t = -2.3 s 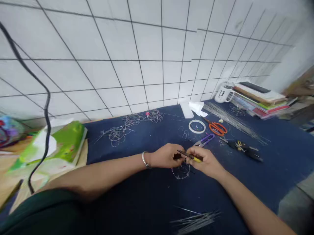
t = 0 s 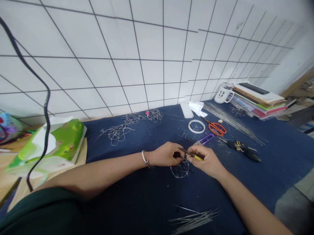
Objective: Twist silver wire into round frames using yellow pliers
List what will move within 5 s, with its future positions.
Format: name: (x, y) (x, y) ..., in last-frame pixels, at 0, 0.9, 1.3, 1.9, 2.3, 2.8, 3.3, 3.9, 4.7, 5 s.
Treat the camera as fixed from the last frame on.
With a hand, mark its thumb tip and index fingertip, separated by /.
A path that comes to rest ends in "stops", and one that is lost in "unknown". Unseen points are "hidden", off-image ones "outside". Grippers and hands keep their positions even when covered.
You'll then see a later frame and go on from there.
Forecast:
yellow-handled pliers: (193, 155) (196, 150) (195, 151) (204, 162) (204, 168) (201, 168) (205, 171) (203, 164) (203, 169) (201, 169)
left hand: (180, 159)/(183, 160) (181, 159)/(188, 159) (186, 155)/(189, 154) (186, 153)/(186, 154) (187, 155)/(186, 156) stops
right hand: (190, 159)/(189, 157) (191, 153)/(191, 150) (191, 154)/(191, 151) (202, 164)/(200, 161) (205, 172)/(203, 166) (204, 171)/(202, 166) (207, 176)/(205, 169) (205, 169)/(202, 162) (206, 174)/(204, 167) (204, 172)/(201, 165)

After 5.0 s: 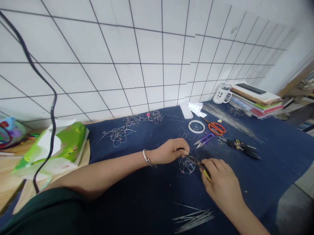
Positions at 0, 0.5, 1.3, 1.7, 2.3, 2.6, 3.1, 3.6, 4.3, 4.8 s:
yellow-handled pliers: (202, 166) (210, 165) (207, 159) (203, 161) (209, 160) (204, 170) (207, 169) (211, 166) (202, 172) (200, 170)
left hand: (188, 152)/(188, 156) (187, 152)/(187, 155) (188, 153)/(189, 156) (188, 155)/(188, 156) (187, 154)/(188, 156) (188, 153)/(188, 155) (187, 155)/(186, 156) (188, 156)/(187, 157) stops
right hand: (205, 170)/(202, 163) (212, 170)/(209, 163) (210, 163)/(206, 157) (207, 165)/(202, 160) (210, 165)/(208, 159) (208, 174)/(205, 168) (209, 174)/(207, 167) (212, 172)/(211, 164) (204, 177)/(202, 169) (203, 174)/(200, 166)

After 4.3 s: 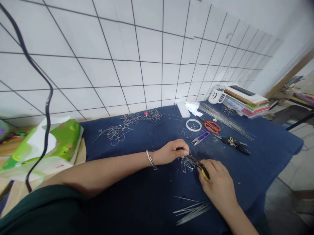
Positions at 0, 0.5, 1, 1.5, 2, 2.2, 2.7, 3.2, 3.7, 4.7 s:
yellow-handled pliers: (201, 166) (199, 164) (197, 165) (200, 166) (202, 162) (199, 161) (196, 158) (190, 154) (189, 151) (192, 151)
round silver wire frame: (188, 164) (188, 164) (186, 164) (184, 163) (183, 163) (182, 163) (182, 161) (176, 156) stops
left hand: (189, 153)/(187, 156) (189, 153)/(189, 156) (187, 152)/(188, 156) (188, 151)/(188, 154) (186, 151)/(186, 154) (186, 151)/(186, 153) (184, 148)/(183, 151) (178, 144)/(177, 145) (176, 141)/(175, 143) (177, 142)/(176, 145)
right hand: (203, 170)/(200, 164) (202, 168)/(199, 161) (200, 166)/(197, 159) (203, 170)/(202, 162) (204, 165)/(202, 159) (202, 164)/(199, 158) (199, 162)/(195, 156) (194, 155)/(190, 151) stops

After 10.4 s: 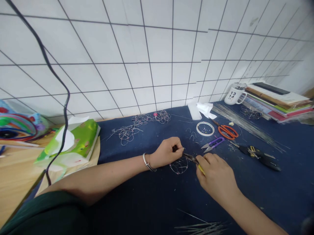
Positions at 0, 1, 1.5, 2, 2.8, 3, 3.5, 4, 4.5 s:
yellow-handled pliers: (197, 163) (198, 163) (198, 163) (197, 164) (197, 164) (197, 164) (197, 164) (209, 157) (202, 153)
round silver wire frame: (179, 164) (188, 164) stops
right hand: (201, 166)/(198, 158) (202, 165)/(198, 159) (202, 165)/(198, 160) (201, 166)/(198, 160) (201, 166)/(198, 161) (201, 166)/(198, 161) (201, 166)/(198, 162) (209, 162)/(206, 158) (198, 158)/(198, 155)

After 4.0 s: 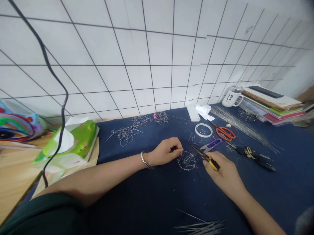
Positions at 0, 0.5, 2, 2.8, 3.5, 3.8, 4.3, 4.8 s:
yellow-handled pliers: (207, 158) (201, 154) (193, 153) (196, 154) stops
round silver wire frame: (187, 161) (186, 162) (186, 166) (187, 166) stops
right hand: (208, 163)/(205, 159) (197, 159)/(196, 156) (191, 160)/(188, 152) (193, 160)/(190, 152) stops

